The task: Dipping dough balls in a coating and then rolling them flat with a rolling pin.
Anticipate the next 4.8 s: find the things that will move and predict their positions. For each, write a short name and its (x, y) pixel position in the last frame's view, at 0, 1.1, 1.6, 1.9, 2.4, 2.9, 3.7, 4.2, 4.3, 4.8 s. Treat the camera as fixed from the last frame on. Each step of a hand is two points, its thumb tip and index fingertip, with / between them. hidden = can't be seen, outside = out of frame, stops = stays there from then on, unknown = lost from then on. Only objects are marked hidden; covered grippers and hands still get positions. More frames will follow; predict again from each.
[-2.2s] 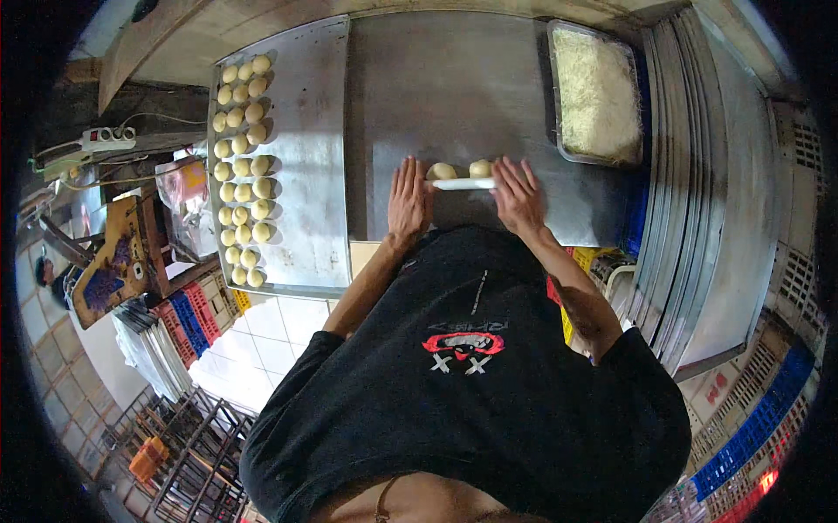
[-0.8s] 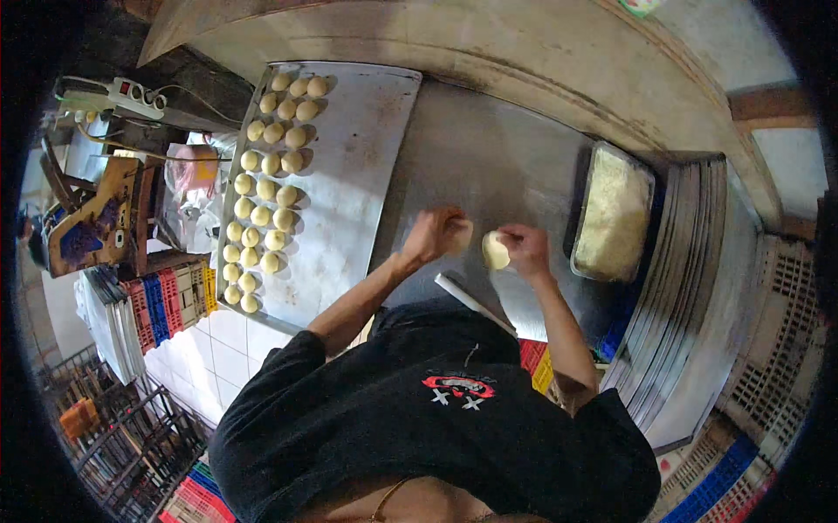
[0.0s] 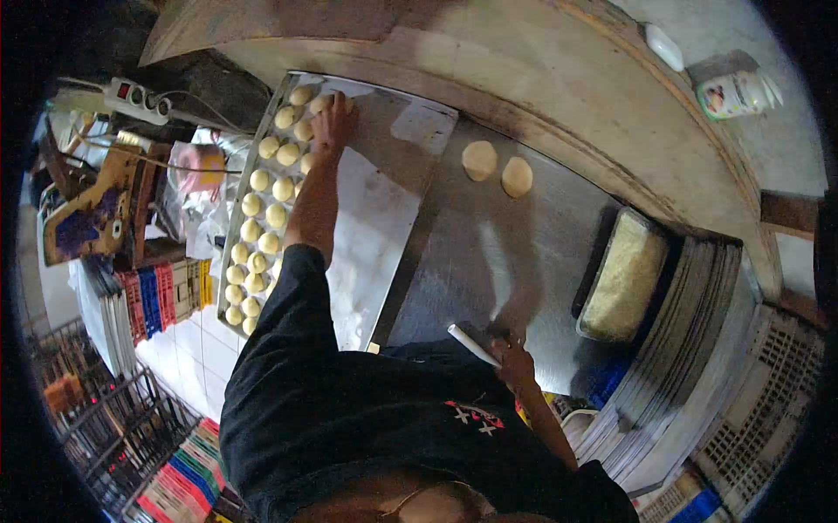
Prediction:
white rolling pin: (479, 350) (506, 291) (487, 334) (482, 358) (482, 358) (470, 351) (489, 350) (513, 307) (504, 315) (481, 348)
pale dough piece: hidden (477, 292) (474, 294) (474, 298) (540, 230) (553, 192) stops
pale dough piece: (344, 105) (508, 304) (507, 304) (503, 305) (571, 239) (574, 211) stops
pale dough piece: (311, 192) (311, 192) (311, 192) (311, 192) (311, 192) (379, 244) (484, 321) (478, 305) stops
pale dough piece: (316, 164) (316, 164) (316, 164) (316, 164) (316, 164) (317, 159) (509, 332) (508, 318) stops
left hand: (357, 108)/(343, 97) (493, 239)/(483, 207) (452, 331)/(457, 306) (462, 296)/(464, 278) (531, 238)/(540, 229) (333, 161)/(307, 150) (497, 331)/(499, 294) (506, 260)/(497, 224) (497, 279)/(490, 242) (445, 339)/(455, 319)
right hand: (498, 368)/(497, 343) (519, 263)/(549, 243) (488, 347)/(505, 327) (517, 308)/(527, 299) (569, 242)/(570, 233) (491, 341)/(493, 328) (502, 355)/(506, 345) (528, 270)/(562, 257) (517, 286)/(552, 270) (494, 353)/(501, 337)

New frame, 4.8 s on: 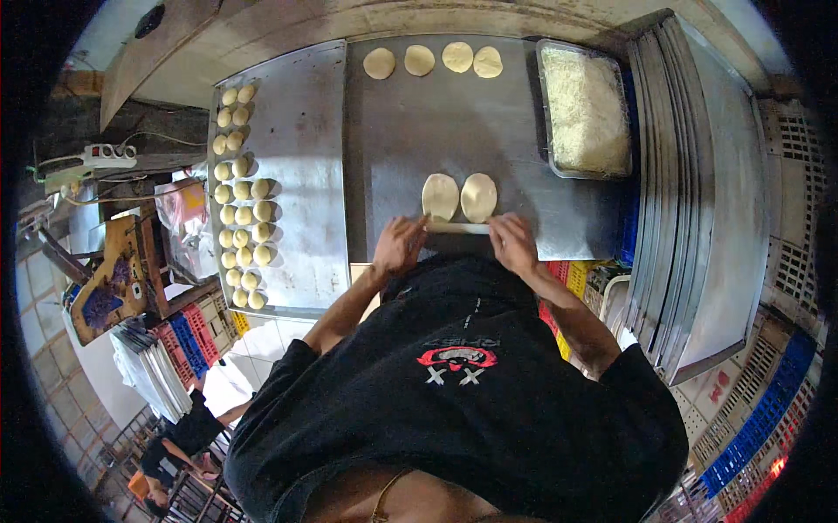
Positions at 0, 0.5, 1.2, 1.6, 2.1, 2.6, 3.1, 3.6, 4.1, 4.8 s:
white rolling pin: (458, 228) (448, 240) (451, 237) (458, 236) (459, 200) (456, 195) (467, 236) (467, 236) (465, 237) (504, 199)
pale dough piece: (440, 196) (419, 180) (369, 108) stops
pale dough piece: (478, 197) (465, 186) (418, 101) stops
pale dough piece: (262, 211) (262, 211) hidden hidden (438, 195) (437, 192) (439, 198) (458, 110) (462, 104) (462, 104)
pale dough piece: (261, 188) (261, 188) (265, 186) (344, 184) (473, 190) (468, 181) (471, 187) (497, 104) stops
pale dough piece: (262, 233) (262, 233) (262, 233) (262, 233) (262, 233) (262, 233) (262, 233) (262, 233) (264, 234) (474, 200)
left hand: (426, 239)/(427, 215) (416, 174)/(415, 166) (283, 180)/(266, 182) (474, 214)/(474, 188) (437, 196)/(416, 169) (440, 198)/(412, 169) (432, 194)/(428, 177) (461, 143)/(464, 124) (274, 232)/(256, 234) (472, 220)/(461, 180)
right hand: (485, 236)/(485, 218) (466, 168)/(464, 164) (490, 242)/(477, 230) (489, 241)/(478, 230) (478, 197)/(485, 173) (471, 186)/(487, 154) (481, 183)/(484, 171) (511, 122)/(505, 112) (492, 239)/(482, 227) (529, 230)/(531, 217)

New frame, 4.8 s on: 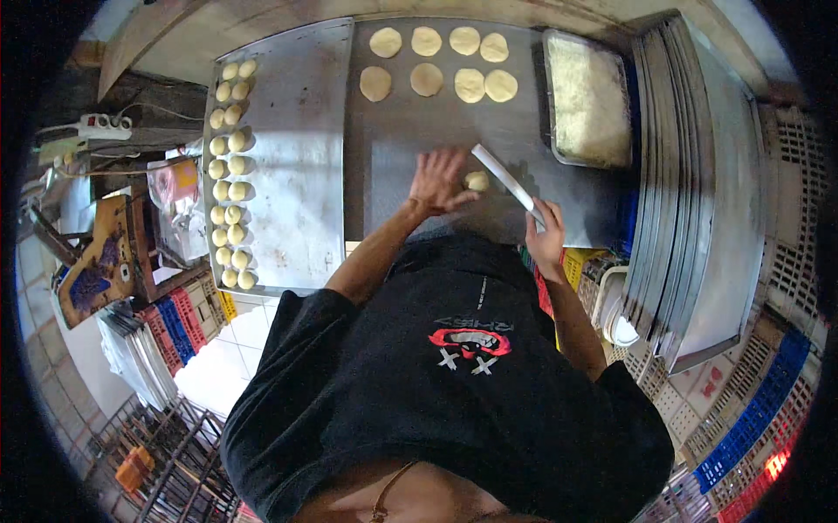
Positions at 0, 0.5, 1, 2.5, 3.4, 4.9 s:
white rolling pin: (508, 182) (455, 168) (461, 197) (441, 148) (459, 211) (490, 138)
pale dough piece: hidden (441, 177) (439, 181) (367, 120) stops
pale dough piece: (477, 182) (473, 174) (472, 174) (427, 117) stops
pale dough piece: (240, 90) (240, 90) (240, 90) (240, 90) (240, 90) (442, 176)
pale dough piece: (247, 69) (247, 69) (247, 69) (249, 75) (467, 193) (482, 186)
left hand: (474, 201)/(465, 161) (425, 141)/(401, 117) (442, 211)/(421, 180) (263, 73)/(245, 73) (430, 211)/(410, 178) (447, 175)/(441, 166)
right hand: (531, 215)/(534, 201) (466, 140)/(481, 110) (482, 201)/(491, 170) (463, 168)/(461, 158) (487, 214)/(484, 198) (493, 173)/(497, 168)

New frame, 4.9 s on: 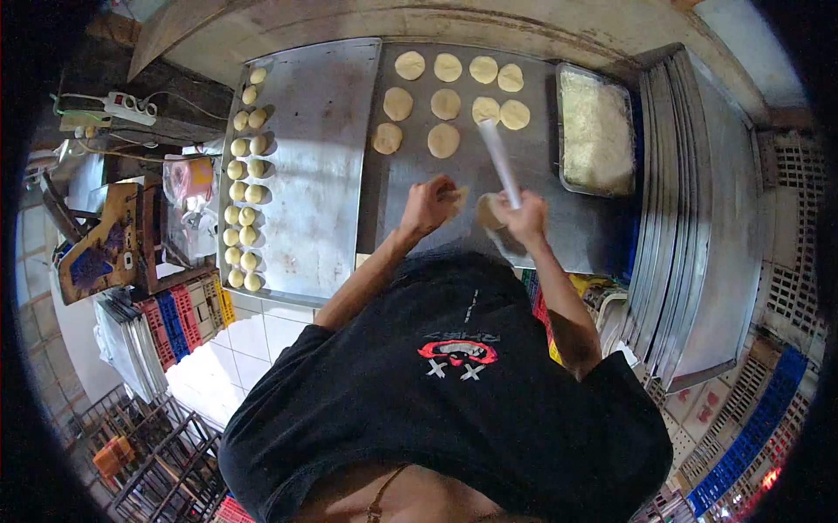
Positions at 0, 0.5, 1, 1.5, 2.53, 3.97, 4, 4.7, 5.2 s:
white rolling pin: (501, 165) (513, 161) (525, 184) (502, 213) (468, 233) (453, 174) (446, 183) (520, 210) (527, 240)
pale dough piece: (454, 199) (485, 154) stops
pale dough piece: (491, 211) (521, 155) stops
pale dough piece: (257, 118) (257, 118) (337, 159) (451, 225) (448, 219) (388, 190) stops
pale dough piece: hidden hidden (300, 108) (485, 228) (482, 214) (444, 188) stops
pale dough piece: (257, 167) (257, 167) (257, 167) (257, 167) (257, 167) (257, 167) (257, 167) (375, 202) (487, 241)
pale dough piece: (258, 144) (258, 144) (258, 144) (258, 144) (258, 144) (258, 144) (258, 144) (375, 150) (445, 187)
left hand: (459, 198)/(454, 189) (337, 136)/(317, 124) (316, 119)/(301, 106) (471, 238)/(463, 196) (452, 236)/(428, 206) (396, 199)/(392, 185) (388, 197)/(381, 179) (381, 166)/(371, 147) (505, 245)/(487, 206)
right hand: (502, 199)/(506, 195) (530, 195)/(532, 172) (526, 205)/(530, 187) (529, 239)/(537, 227) (485, 228)/(501, 196) (470, 199)/(467, 189) (470, 202)/(465, 190) (513, 236)/(517, 230) (555, 254)/(558, 242)

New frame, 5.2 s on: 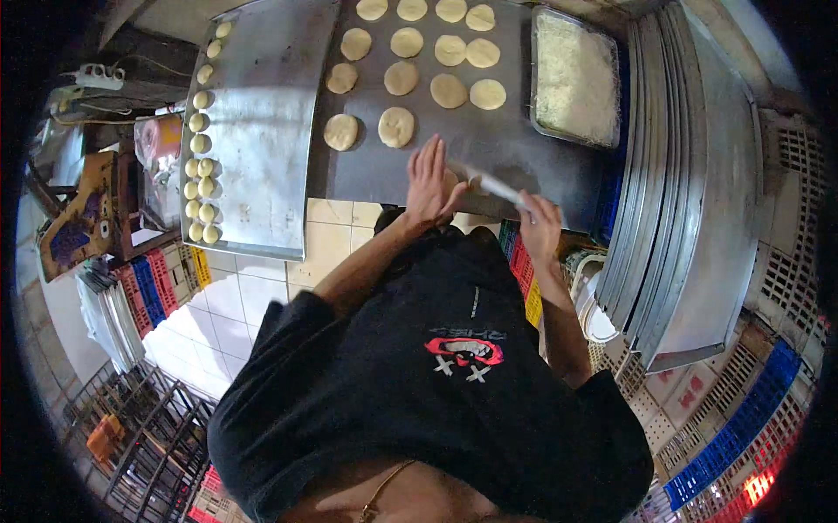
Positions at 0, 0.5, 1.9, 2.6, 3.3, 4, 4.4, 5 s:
white rolling pin: (495, 187) (456, 150) (430, 110) (494, 156) (496, 176) (457, 178) (459, 219) (496, 117)
pale dough piece: (446, 183) (439, 175) (347, 171) stops
pale dough piece: (403, 127) (477, 171) (438, 126) stops
pale dough piece: (206, 187) (206, 187) (206, 187) (300, 182) (442, 188) (440, 178) (436, 183) (462, 152)
pale dough piece: (206, 167) (206, 167) (206, 167) (208, 167) (478, 189) (471, 177) (473, 181) (497, 158)
left hand: (467, 190)/(447, 147) (439, 118)/(413, 89) (369, 193)/(368, 172) (219, 160)/(210, 164) (469, 200)/(444, 152) (438, 163)/(412, 132) (413, 213)/(402, 190) (464, 162)/(459, 155)
right hand: (526, 204)/(530, 191) (472, 114)/(492, 85) (454, 145)/(455, 137) (500, 191)/(501, 180) (526, 203)/(532, 190) (467, 159)/(492, 126) (492, 211)/(487, 196) (506, 158)/(508, 153)

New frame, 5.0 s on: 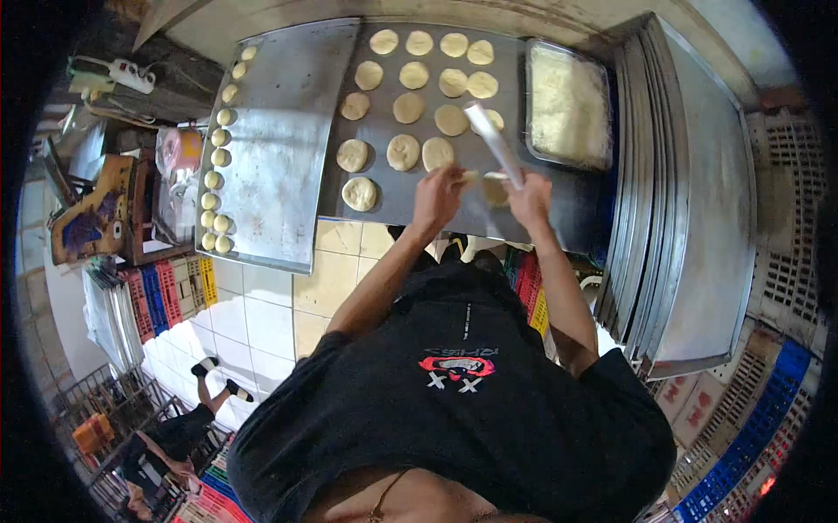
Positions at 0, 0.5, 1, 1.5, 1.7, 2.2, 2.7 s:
white rolling pin: (495, 145) (523, 183) (531, 188) (541, 196) (494, 230) (479, 193) (474, 214)
pale dough piece: (463, 177) (479, 165) stops
pale dough piece: (496, 183) (512, 167) stops
pale dough piece: (224, 243) (224, 243) (302, 231) (410, 218) (457, 214) (459, 211) (460, 207)
pale dough piece: (221, 224) (221, 224) (240, 211) (493, 227) (494, 223) (492, 216) (492, 212)
left hand: (465, 186)/(461, 179) (313, 193)/(299, 181) (253, 203)/(243, 202) (497, 235)/(495, 198) (464, 223)/(456, 188) (461, 155)/(442, 125) (458, 203)/(443, 172)
right hand: (505, 184)/(507, 178) (519, 215)/(521, 202) (519, 214)/(521, 208) (543, 231)/(554, 222) (518, 245)/(521, 233) (495, 162)/(529, 140) (484, 212)/(514, 183)

